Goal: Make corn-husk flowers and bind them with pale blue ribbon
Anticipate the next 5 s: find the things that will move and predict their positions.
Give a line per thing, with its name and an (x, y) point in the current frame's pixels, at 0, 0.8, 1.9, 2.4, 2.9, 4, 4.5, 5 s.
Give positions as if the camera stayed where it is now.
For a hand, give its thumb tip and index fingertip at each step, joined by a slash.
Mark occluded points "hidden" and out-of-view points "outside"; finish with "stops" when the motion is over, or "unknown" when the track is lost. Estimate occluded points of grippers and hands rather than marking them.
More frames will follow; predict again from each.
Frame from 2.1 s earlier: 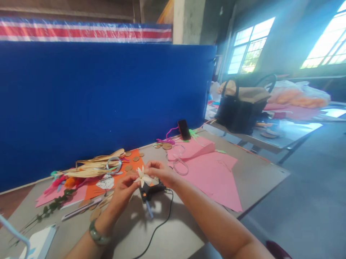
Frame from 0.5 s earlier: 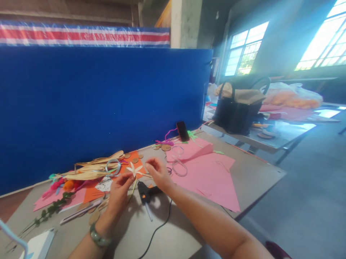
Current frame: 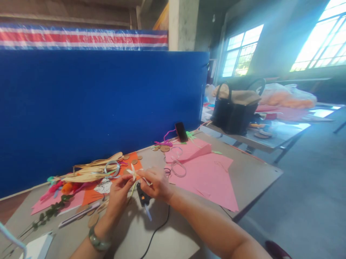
corn-husk flower: (134, 173) (134, 173) (133, 175) (133, 175) (133, 175) (133, 174) (138, 166) (136, 169)
left hand: (134, 179)/(132, 176) (133, 178)/(131, 175) (133, 179)/(139, 178) (133, 179)/(139, 179) (133, 180)/(137, 181) (135, 180)/(139, 178) unknown
right hand: (142, 179)/(137, 175) (139, 180)/(137, 176) (135, 183)/(132, 183) (134, 181)/(132, 183) (135, 181)/(133, 185) (135, 180)/(133, 184) (139, 171)/(138, 173) (136, 174)/(137, 176)

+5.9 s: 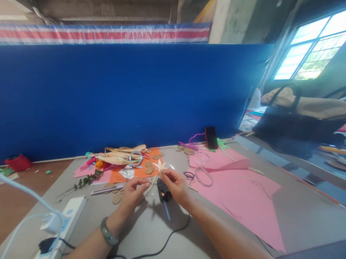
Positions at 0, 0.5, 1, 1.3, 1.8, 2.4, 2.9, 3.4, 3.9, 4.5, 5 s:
corn-husk flower: (159, 168) (160, 168) (159, 170) (158, 171) (157, 171) (156, 172) (155, 174) (153, 179) (151, 183) (150, 180) (152, 179)
right hand: (161, 174)/(161, 178) (161, 174)/(162, 179) (160, 176)/(162, 180) (160, 177)/(161, 181) (159, 178)/(160, 182) (157, 178)/(159, 184) (155, 181)/(159, 186) (152, 188)/(157, 189) (153, 194)/(158, 194) (153, 189)/(157, 191) (153, 187)/(157, 189)

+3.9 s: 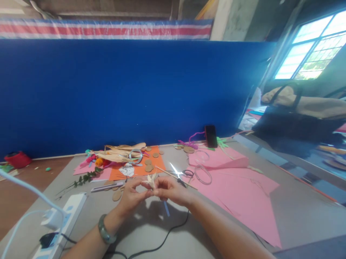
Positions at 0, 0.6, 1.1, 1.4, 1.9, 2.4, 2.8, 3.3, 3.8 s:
corn-husk flower: (151, 181) (150, 178) (152, 177) (155, 172) (154, 172) (152, 170) (155, 167) (154, 170) (151, 173)
left hand: (153, 191)/(150, 190) (152, 187)/(148, 188) (147, 180)/(145, 182) (143, 182)/(143, 187) (150, 185)/(150, 182) (146, 179)/(148, 184) (143, 176)/(143, 177) (154, 178)/(152, 186) (137, 187)/(137, 194)
right hand: (153, 191)/(158, 192) (153, 187)/(157, 188) (154, 185)/(157, 186) (155, 179)/(156, 185) (155, 179)/(156, 186) (154, 179)/(154, 185) (156, 176)/(155, 177) (154, 179)/(156, 178) (152, 181)/(155, 180)

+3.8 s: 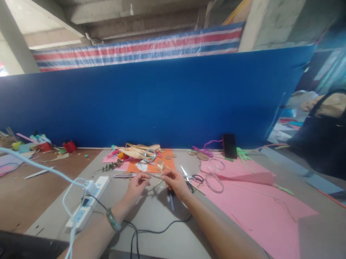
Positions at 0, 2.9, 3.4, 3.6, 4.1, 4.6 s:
corn-husk flower: (161, 169) (160, 169) (167, 167) (167, 166) (167, 165) (174, 160)
corn-husk flower: hidden hidden hidden hidden (116, 140) (127, 121)
pale blue ribbon: (150, 155) (150, 155) (150, 155) (150, 155) (143, 165) (137, 148)
right hand: (161, 176)/(164, 176) (161, 176)/(164, 177) (168, 170)/(170, 172) (167, 172)/(169, 174) (168, 171)/(170, 174) (174, 166)/(175, 168)

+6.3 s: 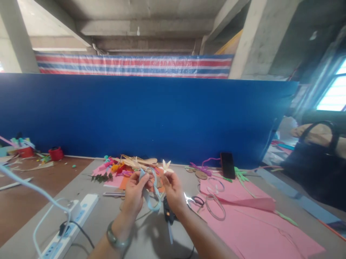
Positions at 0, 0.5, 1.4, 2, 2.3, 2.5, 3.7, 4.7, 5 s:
corn-husk flower: (165, 168) (169, 163) (173, 163) (172, 165) (173, 164) (174, 163) (186, 157) (186, 172) (187, 173)
corn-husk flower: (136, 165) (155, 152) (164, 163) (162, 160) (162, 160) (163, 159) (163, 160) (170, 164) (170, 164)
pale blue ribbon: (154, 191) (164, 175) (167, 184) (168, 188) (168, 188) (168, 188) (160, 188) (163, 190) (162, 192)
left hand: (149, 174)/(146, 177) (158, 165)/(160, 165) (165, 174)/(164, 172) (166, 174)/(166, 172) (168, 175)/(167, 170) (169, 176)/(167, 170) (162, 170)/(161, 173) (164, 174)/(162, 172) (166, 174)/(165, 175)
right hand: (163, 175)/(162, 177) (167, 171)/(166, 173) (168, 173)/(170, 179) (166, 173)/(165, 176) (167, 172)/(167, 175) (167, 171)/(168, 175) (179, 165)/(179, 166) (169, 172)/(167, 177) (168, 172)/(167, 179)

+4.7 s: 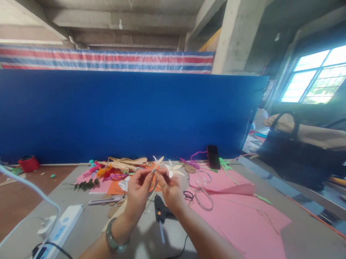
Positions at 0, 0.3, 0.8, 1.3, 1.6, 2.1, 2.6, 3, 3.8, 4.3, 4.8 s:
corn-husk flower: (174, 170) (174, 170) (174, 171) (178, 163) (208, 157) (187, 156) (174, 164) (181, 172) (176, 180) (177, 182) (175, 180)
corn-husk flower: (157, 163) (157, 163) (157, 164) (162, 159) (190, 147) (170, 156) (159, 163) stops
pale blue ribbon: (152, 190) (151, 192) (151, 192) (156, 187) (169, 180) (165, 185) (156, 192) (158, 193) stops
left hand: (152, 173)/(150, 172) (153, 174)/(152, 175) (153, 176)/(151, 177) (156, 175)/(154, 178) (164, 191)/(160, 190) (146, 169)/(148, 168) (154, 174)/(152, 180) (154, 173)/(151, 179) (152, 174)/(154, 169) (154, 175)/(155, 170) (154, 175)/(156, 172)
right hand: (156, 172)/(155, 177) (155, 172)/(154, 179) (153, 174)/(155, 177) (159, 168)/(161, 171) (185, 154)/(184, 156) (174, 162)/(175, 165) (156, 173)/(161, 177) (157, 174)/(159, 176) (156, 174)/(157, 179) (157, 176)/(158, 183) (157, 176)/(161, 184)

